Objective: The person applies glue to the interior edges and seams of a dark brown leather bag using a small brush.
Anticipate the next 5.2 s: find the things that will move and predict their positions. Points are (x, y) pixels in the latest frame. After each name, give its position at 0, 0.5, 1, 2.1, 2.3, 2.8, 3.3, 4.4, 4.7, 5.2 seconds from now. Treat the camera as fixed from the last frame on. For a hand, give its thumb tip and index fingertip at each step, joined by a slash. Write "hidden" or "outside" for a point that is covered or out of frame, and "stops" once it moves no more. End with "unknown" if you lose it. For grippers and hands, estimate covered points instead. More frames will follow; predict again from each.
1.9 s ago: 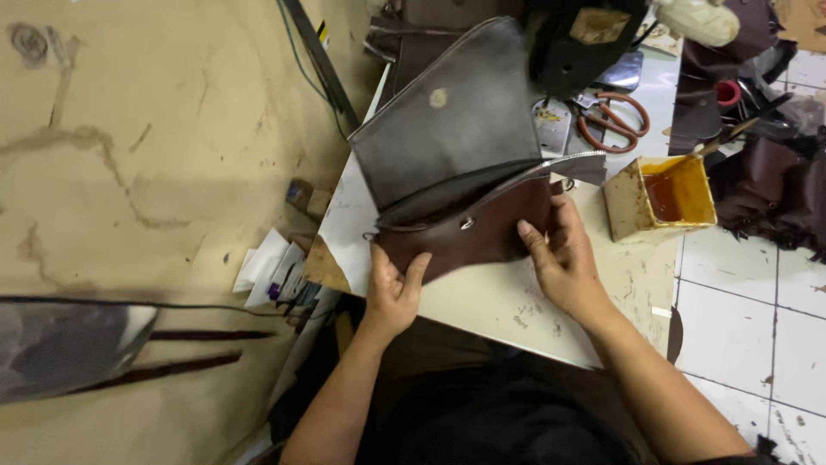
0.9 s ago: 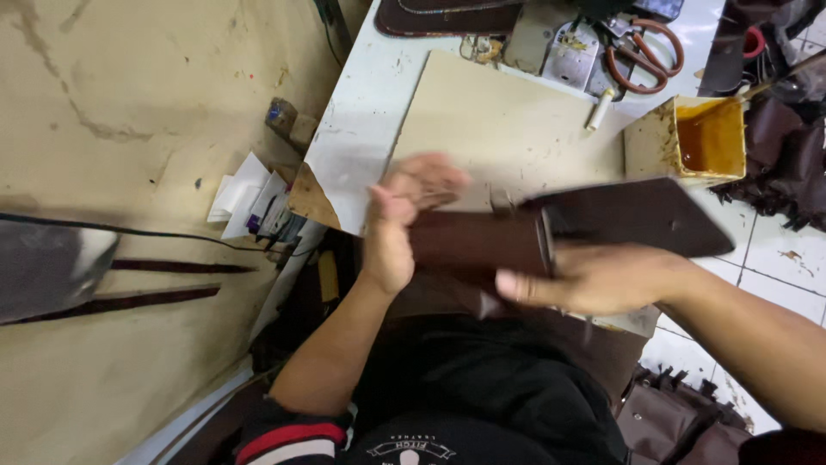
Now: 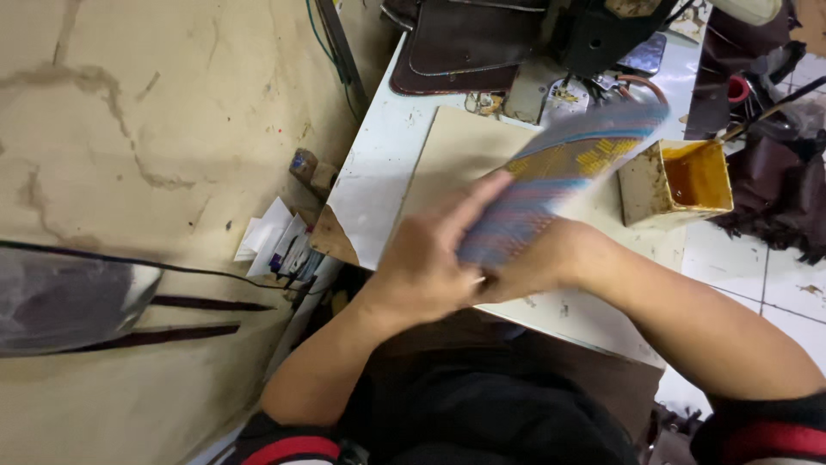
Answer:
dark brown leather bag: (542, 194) (485, 201) (487, 229) (480, 171) (486, 177) (476, 173) (489, 198) (487, 193) stops
small white glue brush: (596, 151) (596, 151) (596, 151) (626, 198) (633, 208) (733, 178) (705, 158) (721, 161) (699, 182) (750, 188)
left hand: (505, 248)/(505, 177) (435, 240)/(442, 216) (421, 268)/(433, 225) (389, 231)/(380, 264) (388, 216)/(410, 205) (406, 237)/(395, 279) (416, 252)/(409, 298) stops
right hand: (452, 316)/(485, 275) (497, 298)/(502, 248) (492, 287)/(502, 233) (597, 174)/(600, 162) (624, 212)/(634, 210) (765, 192)/(753, 183) (705, 164)/(714, 158) (735, 161)/(729, 157) (697, 171)/(694, 165) (760, 176)/(754, 189)

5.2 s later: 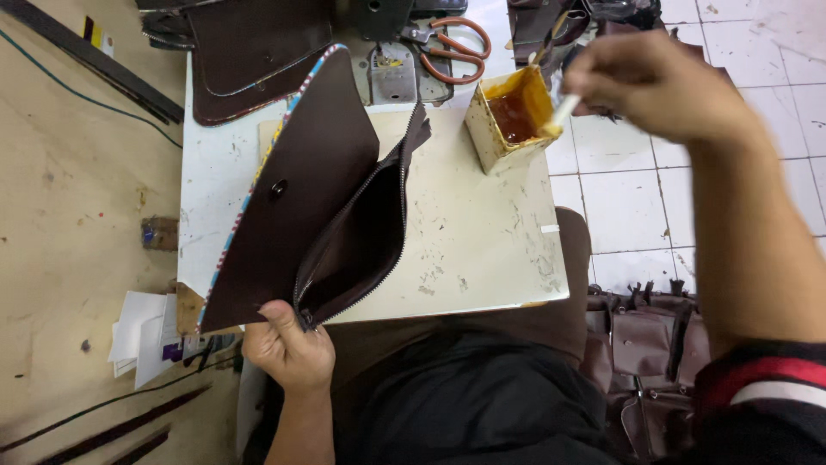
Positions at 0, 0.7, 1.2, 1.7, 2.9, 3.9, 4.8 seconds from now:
dark brown leather bag: (325, 207) (389, 213) (391, 209) (400, 212) (391, 206) (391, 211) (396, 211)
small white glue brush: (561, 114) (472, 245) (360, 288) (371, 302) (342, 308) (356, 292) (367, 296)
left hand: (271, 312)/(294, 355) (321, 293)/(326, 329) (324, 300)/(342, 309) (327, 297)/(339, 318) (304, 289)/(323, 315) (303, 294)/(323, 318) (312, 291)/(331, 279)
right hand: (572, 94)/(573, 107) (499, 245)/(485, 229) (379, 292)/(372, 284) (396, 305)/(384, 305) (387, 320)/(362, 315) (381, 297)/(366, 289) (397, 298)/(386, 292)

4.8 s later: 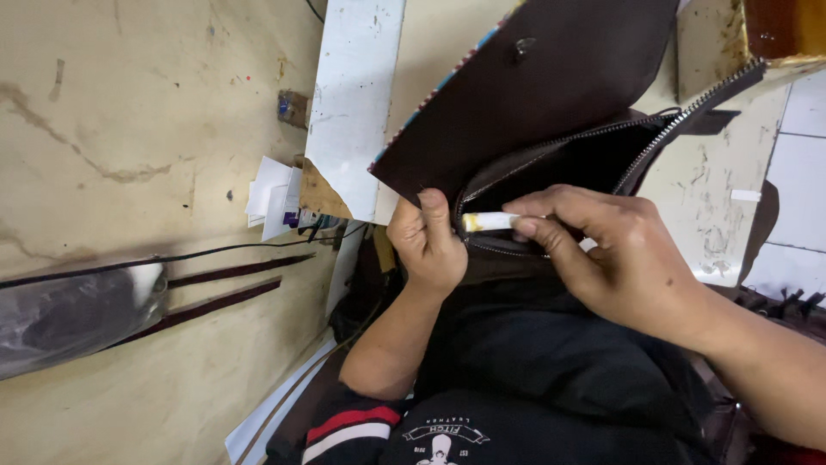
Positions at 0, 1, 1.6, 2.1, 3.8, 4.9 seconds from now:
dark brown leather bag: (549, 129) (561, 134) (541, 125) (427, 100) (545, 135) (544, 126)
small white glue brush: (493, 222) (486, 231) (472, 235) outside hidden (464, 229)
left hand: (431, 202)/(449, 192) (437, 208)/(441, 235) (427, 198)/(444, 221) (352, 191)/(373, 232) (423, 189)/(431, 214) (431, 201)/(438, 209)
right hand: (529, 233)/(515, 224) (525, 251)/(506, 234) (508, 259)/(490, 237) outside (773, 192)/(723, 197) (487, 222)/(474, 221)

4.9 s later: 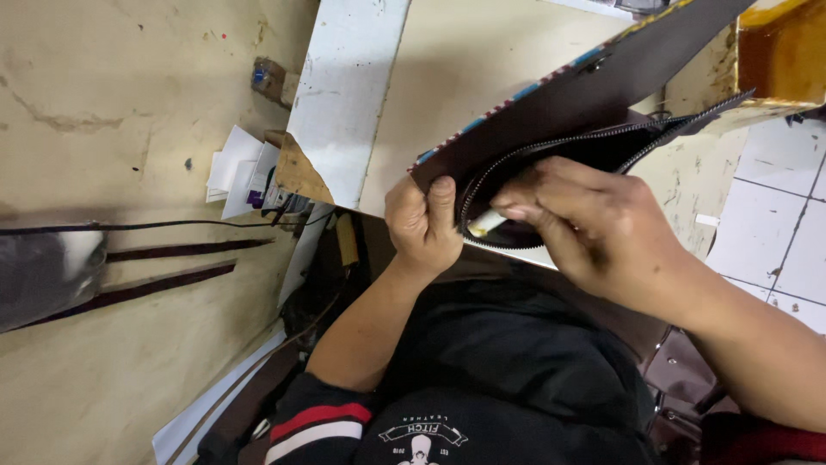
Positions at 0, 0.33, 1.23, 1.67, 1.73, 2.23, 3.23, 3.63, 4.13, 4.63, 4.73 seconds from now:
dark brown leather bag: (568, 129) (565, 121) (567, 125) (560, 118) (560, 118) (585, 137) (579, 146) (592, 154) (571, 157) (547, 154) (545, 150)
small white glue brush: (488, 222) (483, 233) (483, 220) (484, 222) (480, 224) (787, 171) (535, 105) (474, 98) (518, 68) outside outside
left hand: (444, 191)/(445, 201) (444, 189)/(445, 203) (444, 188)/(453, 191) (438, 182)/(452, 179) (439, 180)/(450, 184) (468, 96)/(471, 126) (447, 175)/(435, 113) (446, 183)/(441, 115) (447, 184)/(442, 117) (431, 195)/(406, 144) (428, 202)/(413, 158)
right hand: (515, 217)/(498, 214) (520, 225)/(495, 227) (519, 209)/(493, 208) (516, 218)/(498, 215) (520, 213)/(492, 217) outside (583, 117)/(570, 110) (496, 112)/(493, 106) (567, 86)/(563, 68) outside outside

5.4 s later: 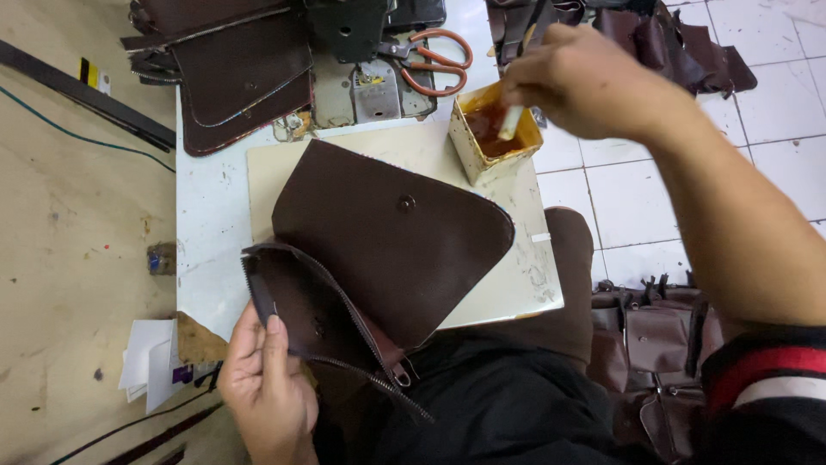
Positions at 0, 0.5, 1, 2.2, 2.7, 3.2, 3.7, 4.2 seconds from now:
dark brown leather bag: (368, 265) (378, 254) (383, 251) (374, 268) (381, 260) (383, 258) (385, 251) (385, 251)
small white glue brush: (511, 121) (469, 170) (398, 252) (270, 256) (274, 272) (283, 289) (295, 309) (295, 309)
left hand: (275, 330)/(262, 295) (277, 321)/(268, 287) (292, 312)/(286, 283) stops

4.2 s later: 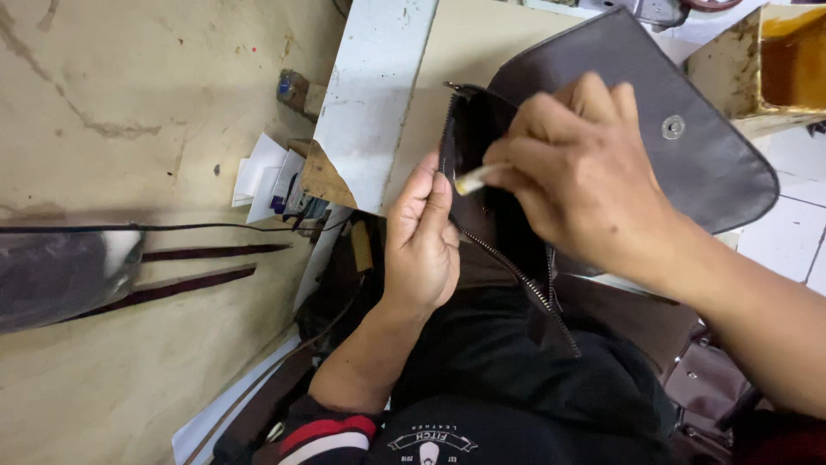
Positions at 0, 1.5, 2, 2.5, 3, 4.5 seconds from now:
dark brown leather bag: (574, 161) (562, 140) (563, 128) (564, 137) (600, 130) (618, 145)
small white glue brush: (478, 180) outside outside outside (724, 196) (532, 174)
left hand: (442, 190)/(440, 155) (445, 207)/(432, 165) (456, 204)/(463, 178) (454, 207)/(459, 179) (483, 206)/(497, 175) (488, 216)/(504, 179)
right hand: (475, 178)/(488, 165) outside (783, 66)/(771, 44) outside (695, 199)/(655, 177) (534, 170)/(566, 164)

